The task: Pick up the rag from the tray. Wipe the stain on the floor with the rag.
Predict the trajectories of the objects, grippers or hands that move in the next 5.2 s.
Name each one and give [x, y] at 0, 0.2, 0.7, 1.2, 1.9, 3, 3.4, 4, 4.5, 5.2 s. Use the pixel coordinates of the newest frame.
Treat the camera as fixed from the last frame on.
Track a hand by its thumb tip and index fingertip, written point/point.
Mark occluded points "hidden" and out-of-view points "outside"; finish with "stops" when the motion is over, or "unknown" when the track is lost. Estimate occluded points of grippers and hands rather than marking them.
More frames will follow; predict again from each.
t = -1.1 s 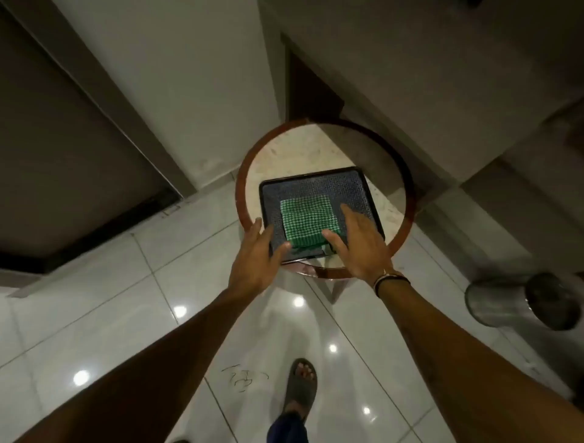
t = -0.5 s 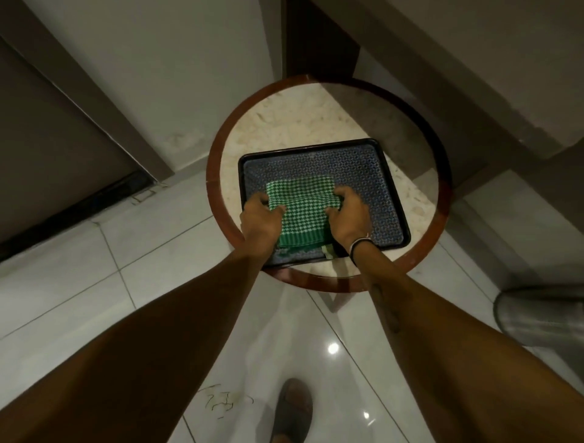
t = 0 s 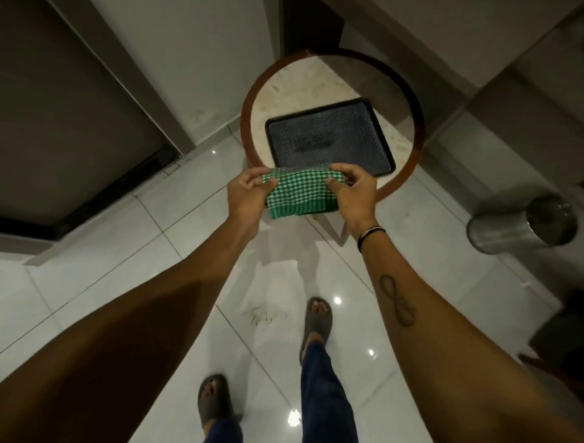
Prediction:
green checkered rag: [304, 191] [268, 270] [205, 430] [224, 422] [259, 361] [282, 343] [295, 345] [293, 326] [300, 318] [259, 300]
left hand: [276, 185]/[271, 175] [233, 258]/[232, 245] [167, 415]/[163, 384] [197, 427]/[201, 408] [227, 372]/[234, 360] [240, 361]/[233, 337] [237, 357]/[223, 329] [244, 354]/[229, 322] [243, 353]/[228, 322] [229, 341]/[210, 317]
right hand: [328, 183]/[329, 169] [296, 256]/[299, 240] [237, 418]/[241, 407] [243, 435]/[247, 410] [269, 373]/[277, 355] [274, 342]/[289, 332] [287, 345]/[301, 334] [284, 322]/[299, 314] [292, 314]/[308, 307] [246, 301]/[255, 286]

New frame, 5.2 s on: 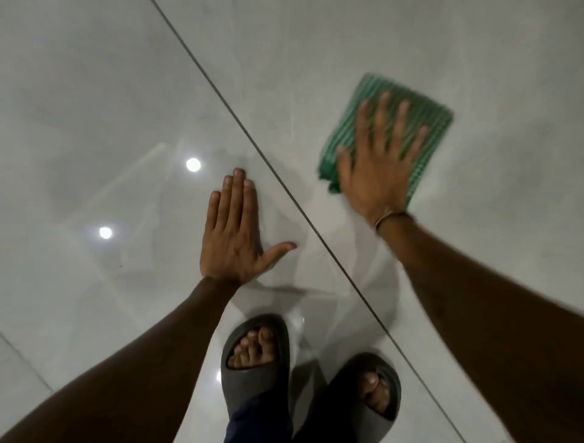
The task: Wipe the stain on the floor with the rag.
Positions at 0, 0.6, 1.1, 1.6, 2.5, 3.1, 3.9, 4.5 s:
green checkered rag: [385, 142] [335, 155] [394, 117] [505, 157] [334, 257] [358, 129] [325, 241] [332, 234]
left hand: [291, 242]/[242, 181] [290, 242]/[244, 181] [291, 244]/[244, 180] [292, 243]/[247, 180] [261, 229]/[246, 187] [262, 224]/[243, 186] [263, 223]/[246, 183] [266, 225]/[247, 181]
right hand: [344, 143]/[374, 100] [299, 157]/[328, 114] [356, 111]/[403, 80] [468, 136]/[514, 120] [301, 277]/[309, 229] [318, 138]/[338, 82] [290, 269]/[291, 221] [290, 262]/[300, 210]

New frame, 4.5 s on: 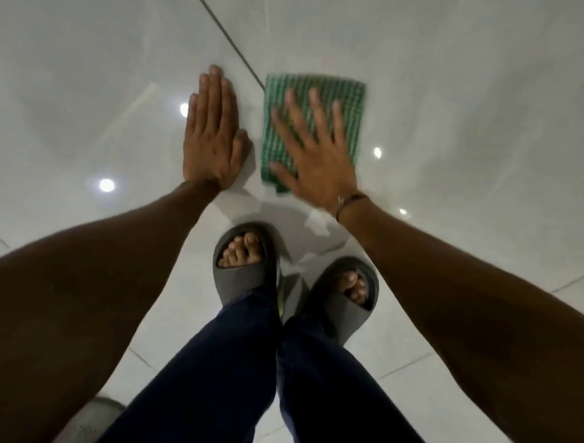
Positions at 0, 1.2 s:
green checkered rag: [312, 135] [320, 179]
left hand: [244, 126]/[222, 78] [309, 187]/[302, 185]
right hand: [270, 165]/[279, 110] [325, 193]/[324, 186]

